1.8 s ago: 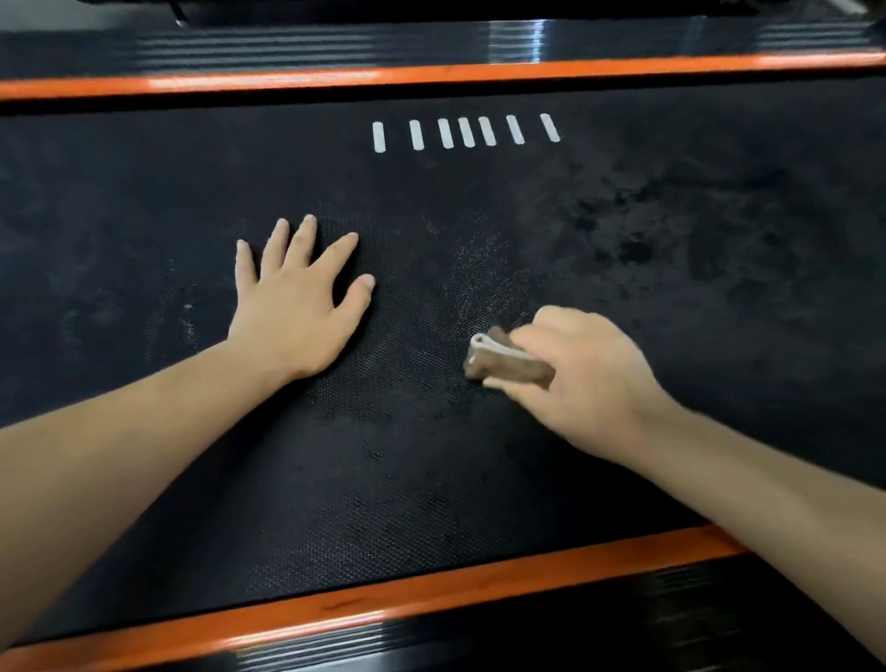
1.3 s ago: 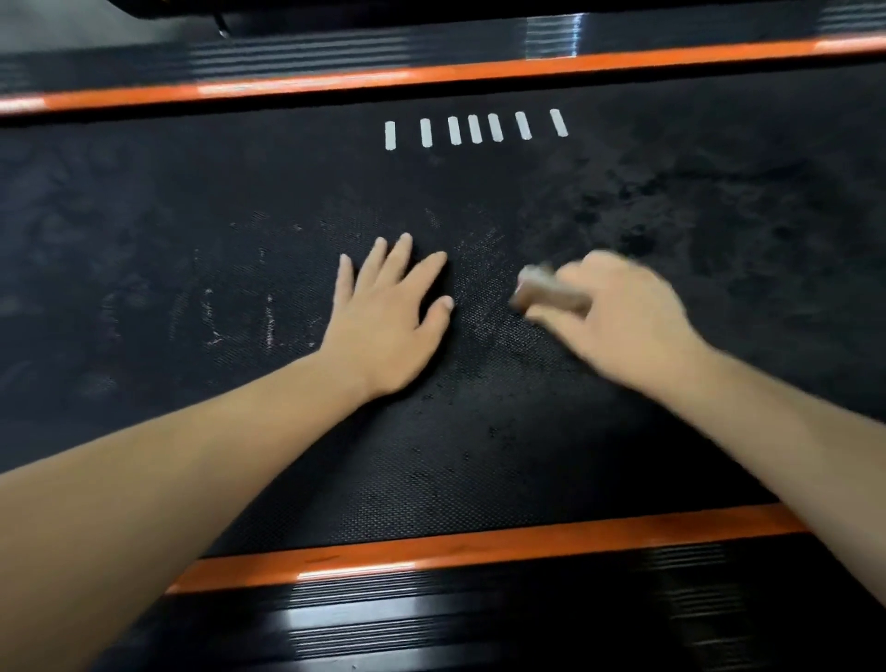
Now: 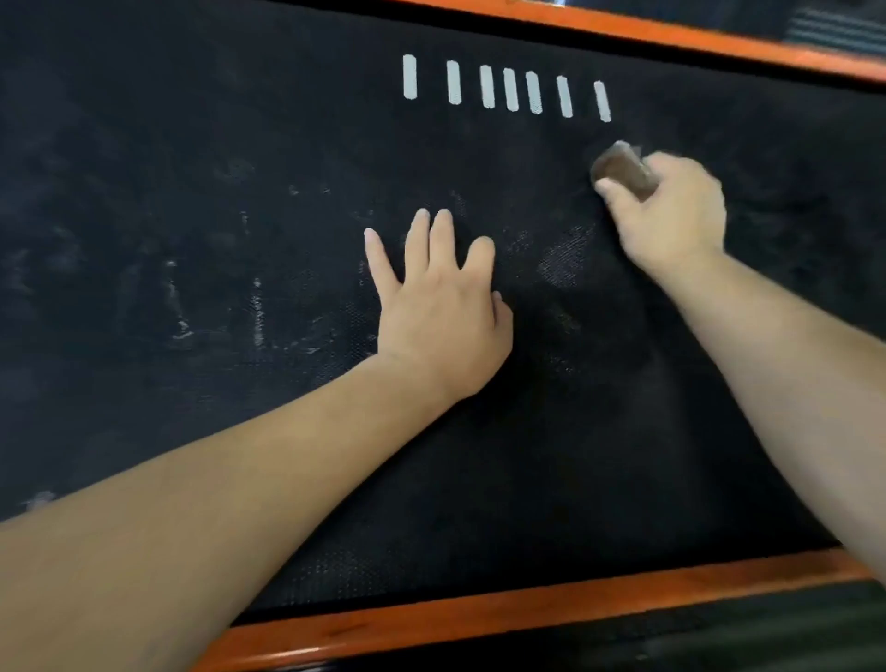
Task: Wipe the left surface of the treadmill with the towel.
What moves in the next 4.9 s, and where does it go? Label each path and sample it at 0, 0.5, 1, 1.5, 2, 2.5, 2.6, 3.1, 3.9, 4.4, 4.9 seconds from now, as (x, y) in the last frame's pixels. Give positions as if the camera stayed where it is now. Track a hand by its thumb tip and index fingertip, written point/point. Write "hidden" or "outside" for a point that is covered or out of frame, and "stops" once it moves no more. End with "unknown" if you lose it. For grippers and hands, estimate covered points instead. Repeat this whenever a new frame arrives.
folded brown and gray towel: (623, 170) (569, 190) (588, 125) (595, 60) (551, 63) (633, 36) (628, 42) (614, 101) (639, 163) (665, 192) (625, 297)
left hand: (488, 295)/(476, 252) (527, 247)/(496, 190) (540, 245)/(502, 187) (542, 245)/(504, 184) (544, 244)/(505, 181) (544, 245)/(506, 184) (543, 244)/(505, 181) (543, 244)/(504, 184) (542, 249)/(500, 191) stops
right hand: (596, 184)/(634, 200) (551, 207)/(585, 215) (571, 142)/(600, 150) (576, 73)/(604, 86) (535, 79)/(558, 96) (611, 49)/(634, 59) (609, 54)/(629, 69) (597, 115)/(622, 125) (623, 179)/(645, 187) (644, 200)/(667, 215) (604, 320)/(639, 323)

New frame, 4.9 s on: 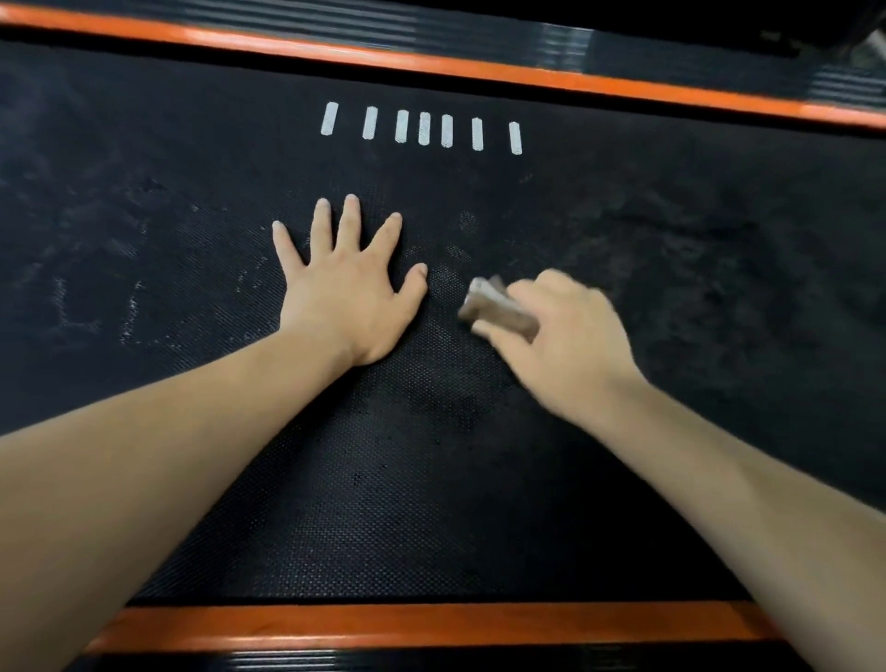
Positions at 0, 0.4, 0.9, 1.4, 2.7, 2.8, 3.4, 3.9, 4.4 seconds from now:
folded brown and gray towel: (497, 309) (482, 369) (582, 314) (601, 308) (574, 240) (601, 197) (558, 210) (597, 120) (537, 107)
left hand: (419, 264)/(390, 214) (417, 264)/(388, 214) (414, 263)/(386, 214) (489, 290)/(465, 240) (494, 290)/(471, 235) (494, 290)/(471, 235) (498, 289)/(473, 234) (500, 287)/(474, 230) (503, 286)/(477, 227)
right hand: (477, 332)/(514, 336) (461, 387)/(505, 393) (557, 325)/(597, 340) (580, 319)/(617, 330) (553, 258)/(591, 262) (575, 209)/(605, 218) (541, 227)/(574, 233) (577, 127)/(602, 139) (522, 116)/(546, 126)

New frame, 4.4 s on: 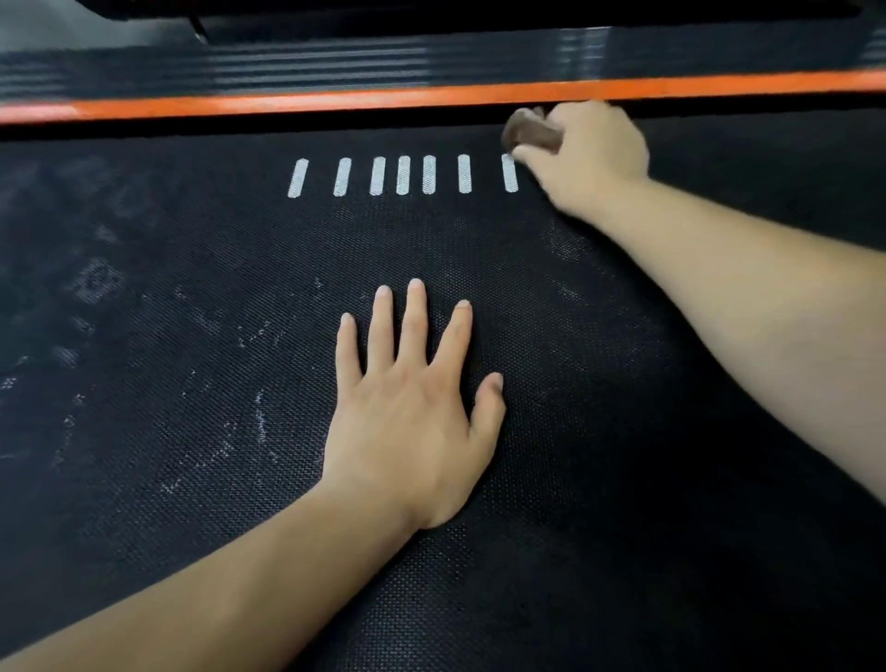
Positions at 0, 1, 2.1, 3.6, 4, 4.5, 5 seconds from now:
folded brown and gray towel: (532, 132) (635, 153) (694, 328) (832, 366) (780, 344) (754, 381) (756, 255)
left hand: (495, 369)/(463, 291) (495, 370)/(460, 295) (492, 376)/(456, 301) (624, 365)/(599, 299) (639, 363)/(605, 302) (631, 355)/(605, 309) (637, 328)/(612, 275)
right hand: (514, 144)/(546, 151) (613, 170)/(645, 177) (673, 344)/(710, 349) (794, 381)/(850, 398) (769, 356)/(809, 357) (738, 412)/(780, 411) (730, 273)/(775, 278)

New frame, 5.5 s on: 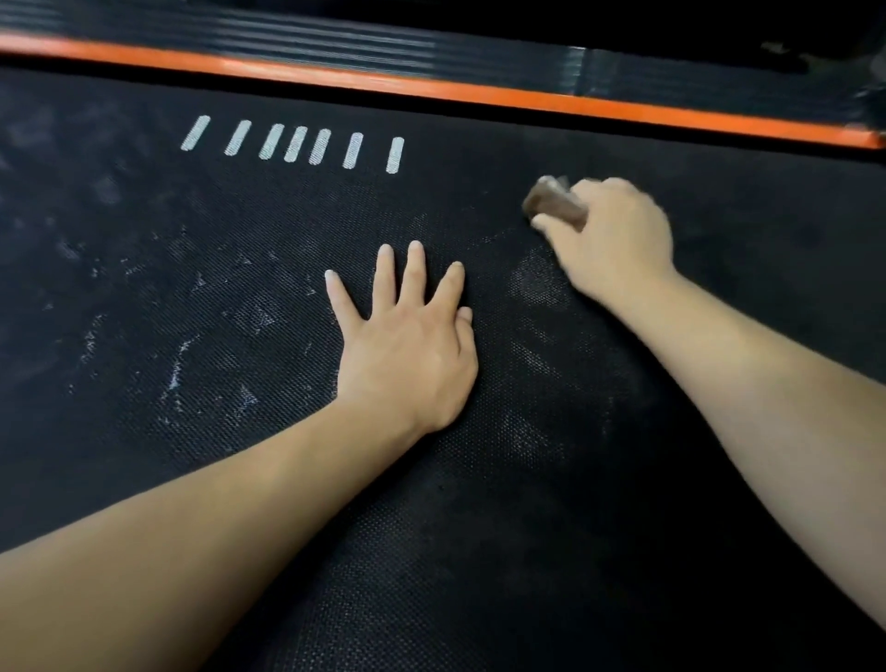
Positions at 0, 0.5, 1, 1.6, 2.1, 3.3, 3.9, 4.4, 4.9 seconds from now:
folded brown and gray towel: (555, 202) (510, 225) (558, 147) (510, 139) (622, 117) (583, 215) (613, 258) (582, 347) (605, 453)
left hand: (461, 304)/(454, 257) (470, 304)/(456, 255) (494, 313)/(458, 254) (494, 310)/(459, 250) (492, 310)/(458, 251) (493, 312)/(458, 257) (487, 311)/(455, 259) stops
right hand: (535, 217)/(565, 225) (490, 249)/(528, 257) (535, 161)/(564, 171) (496, 148)/(524, 165) (604, 123)/(630, 138) (564, 226)/(592, 237) (589, 271)/(626, 292) (563, 359)/(605, 375) (586, 471)/(632, 485)

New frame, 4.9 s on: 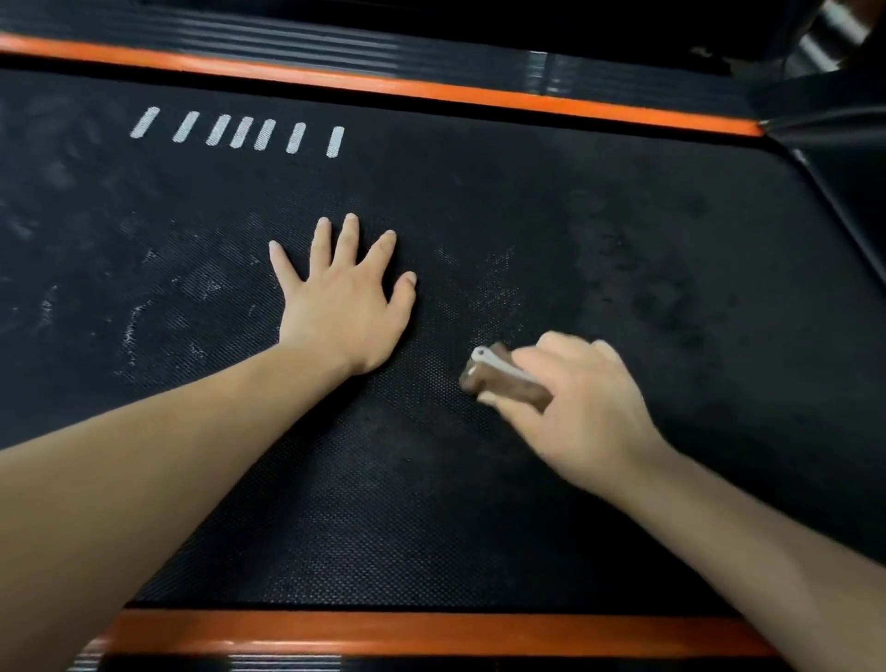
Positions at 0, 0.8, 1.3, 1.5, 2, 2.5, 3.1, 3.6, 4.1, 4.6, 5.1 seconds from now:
folded brown and gray towel: (503, 378) (580, 339) (636, 238) (583, 289) (602, 207) (601, 175) (574, 157) (568, 117) (608, 114) (647, 125) (607, 183)
left hand: (406, 272)/(385, 230) (485, 265)/(478, 221) (520, 274)/(508, 232) (518, 273)/(509, 230) (520, 272)/(508, 230) (520, 272)/(509, 229) (521, 272)/(510, 228) stops
right hand: (486, 393)/(526, 404) (562, 352)/(594, 359) (613, 247)/(647, 264) (564, 310)/(596, 316) (581, 219)/(613, 231) (580, 186)/(607, 195) (556, 172)/(585, 181) (552, 123)/(576, 136) (594, 122)/(618, 130) (628, 134)/(655, 144) (594, 193)/(622, 206)

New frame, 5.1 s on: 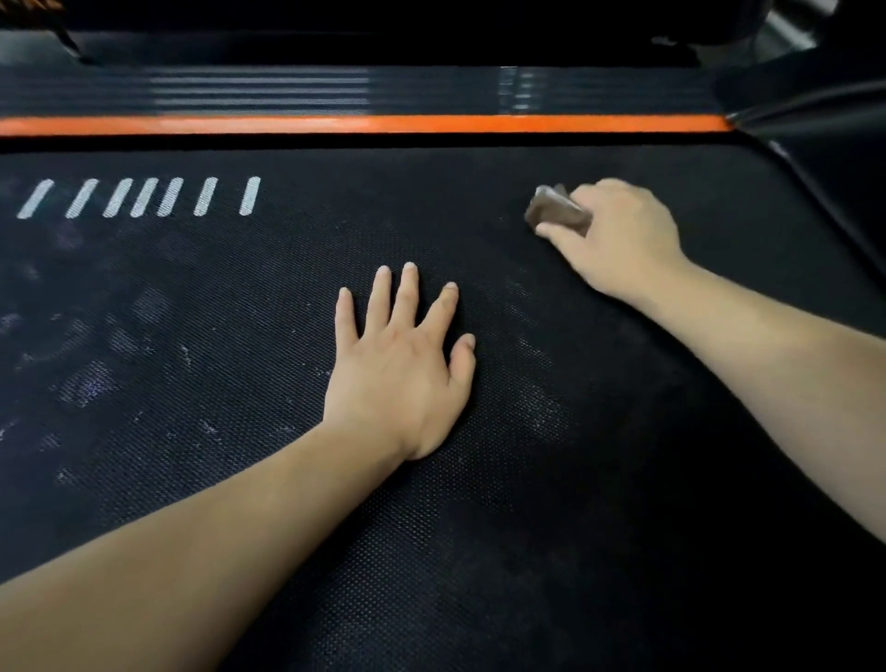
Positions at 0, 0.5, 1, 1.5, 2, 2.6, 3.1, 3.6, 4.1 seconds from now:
folded brown and gray towel: (556, 211) (630, 244) (638, 299) (596, 477) (686, 447) (723, 397) (710, 363) (714, 265) (679, 215)
left hand: (467, 331)/(449, 275) (466, 332)/(448, 279) (464, 333)/(446, 281) (462, 332)/(442, 282) (481, 340)/(465, 295) (599, 379)/(583, 318) (606, 380)/(584, 312) (612, 381)/(580, 310) (613, 378)/(580, 307)
right hand: (543, 224)/(577, 234) (607, 261)/(647, 273) (617, 310)/(657, 327) (573, 491)/(636, 511) (664, 458)/(721, 477) (692, 414)/(747, 433) (682, 387)/(732, 399) (680, 282)/(723, 293) (656, 229)/(691, 241)

